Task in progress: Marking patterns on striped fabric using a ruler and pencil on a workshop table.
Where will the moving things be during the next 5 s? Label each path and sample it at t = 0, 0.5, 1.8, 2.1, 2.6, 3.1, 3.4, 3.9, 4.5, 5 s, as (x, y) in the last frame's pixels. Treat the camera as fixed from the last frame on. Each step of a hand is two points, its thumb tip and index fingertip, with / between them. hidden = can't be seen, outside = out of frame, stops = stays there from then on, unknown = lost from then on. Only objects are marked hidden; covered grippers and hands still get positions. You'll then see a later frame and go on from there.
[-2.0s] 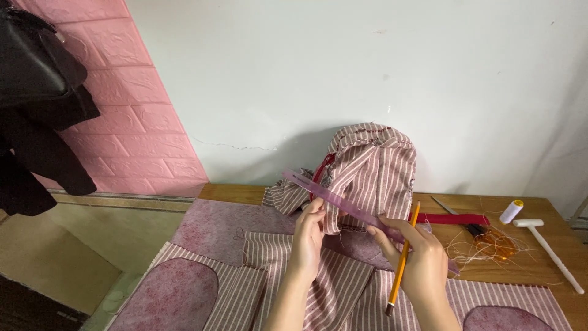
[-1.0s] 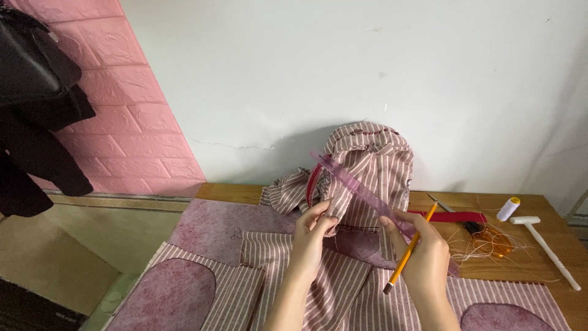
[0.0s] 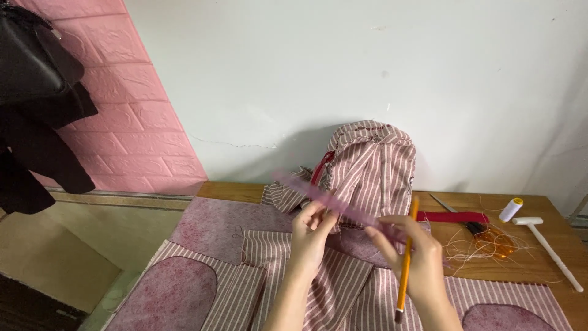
translucent purple ruler: (362, 218) (344, 224) (348, 226) (349, 226) (361, 219) (366, 223) (366, 224) (369, 224) stops
orange pencil: (407, 258) (387, 263) (388, 262) (386, 262) (393, 258) (386, 257) (387, 256) (385, 256) (392, 251) (386, 252)
left hand: (338, 211)/(336, 198) (346, 220)/(345, 209) (328, 225)/(340, 198) (333, 220)/(341, 197) (344, 218)/(351, 225) (347, 214)/(346, 207) (343, 214)/(328, 194) (350, 220)/(347, 196) (355, 222)/(350, 203) (353, 226)/(350, 204)
right hand: (372, 234)/(378, 226) (350, 244)/(359, 218) (351, 245)/(362, 215) (351, 243)/(356, 222) (360, 236)/(367, 214) (364, 238)/(365, 217) (364, 237)/(367, 216) (370, 236)/(364, 215) (369, 232)/(375, 210) (373, 233)/(369, 210)

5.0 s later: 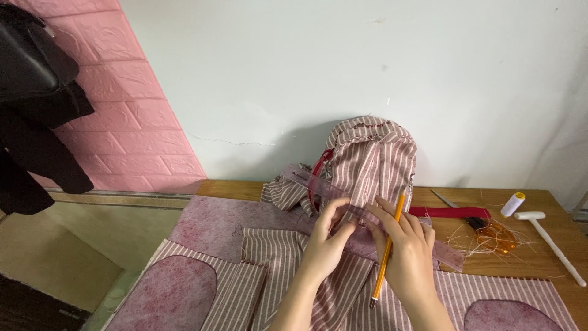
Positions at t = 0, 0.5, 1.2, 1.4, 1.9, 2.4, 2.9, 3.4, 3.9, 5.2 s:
translucent purple ruler: (371, 217) (372, 216) (370, 216) (369, 214) (374, 212) (374, 214) (373, 215) (373, 215) (370, 215) (375, 206)
left hand: (354, 223)/(351, 201) (348, 223)/(350, 200) (348, 222)/(348, 201) (349, 222)/(334, 187) (354, 220)/(357, 216) (344, 208)/(352, 209) (350, 209)/(347, 206) (348, 211)/(343, 205) (347, 210)/(343, 205) (337, 214)/(343, 201)
right hand: (374, 229)/(370, 207) (372, 230)/(369, 206) (374, 231)/(367, 204) (384, 233)/(366, 208) (389, 235)/(370, 207) (393, 238)/(364, 212) (371, 228)/(371, 206) (373, 230)/(377, 204) (379, 230)/(372, 209) (380, 223)/(381, 205)

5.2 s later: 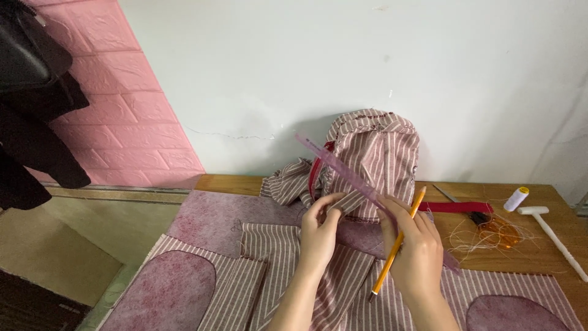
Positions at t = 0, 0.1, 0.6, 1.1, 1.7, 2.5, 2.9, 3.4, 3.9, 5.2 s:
translucent purple ruler: (377, 200) (379, 195) (376, 200) (373, 199) (366, 205) (379, 197) (392, 192) (378, 199) (367, 210) (360, 213)
orange pencil: (398, 244) (402, 241) (398, 246) (395, 245) (396, 252) (404, 239) (414, 237) (409, 248) (401, 251) (392, 253)
left hand: (338, 209)/(345, 195) (333, 209)/(344, 207) (335, 204)/(346, 211) (344, 208)/(346, 205) (346, 202)/(348, 202) (344, 210)/(342, 193) (340, 210)/(341, 195) (343, 202)/(336, 189) (345, 208)/(342, 210) (323, 199)/(320, 198)
right hand: (382, 218)/(384, 199) (386, 217)/(388, 198) (383, 218)/(381, 201) (384, 219)/(379, 202) (374, 223)/(372, 208) (385, 218)/(387, 202) (397, 214)/(398, 194) (389, 220)/(389, 205) (378, 225)/(380, 215) (376, 232)/(378, 218)

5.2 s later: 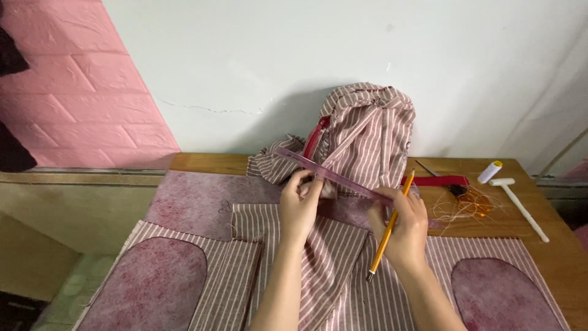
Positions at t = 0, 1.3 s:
translucent purple ruler: (358, 188) (354, 234)
orange pencil: (390, 226) (408, 261)
left hand: (323, 175)/(316, 174) (291, 180)/(298, 183)
right hand: (374, 207)/(376, 193) (423, 260)/(418, 251)

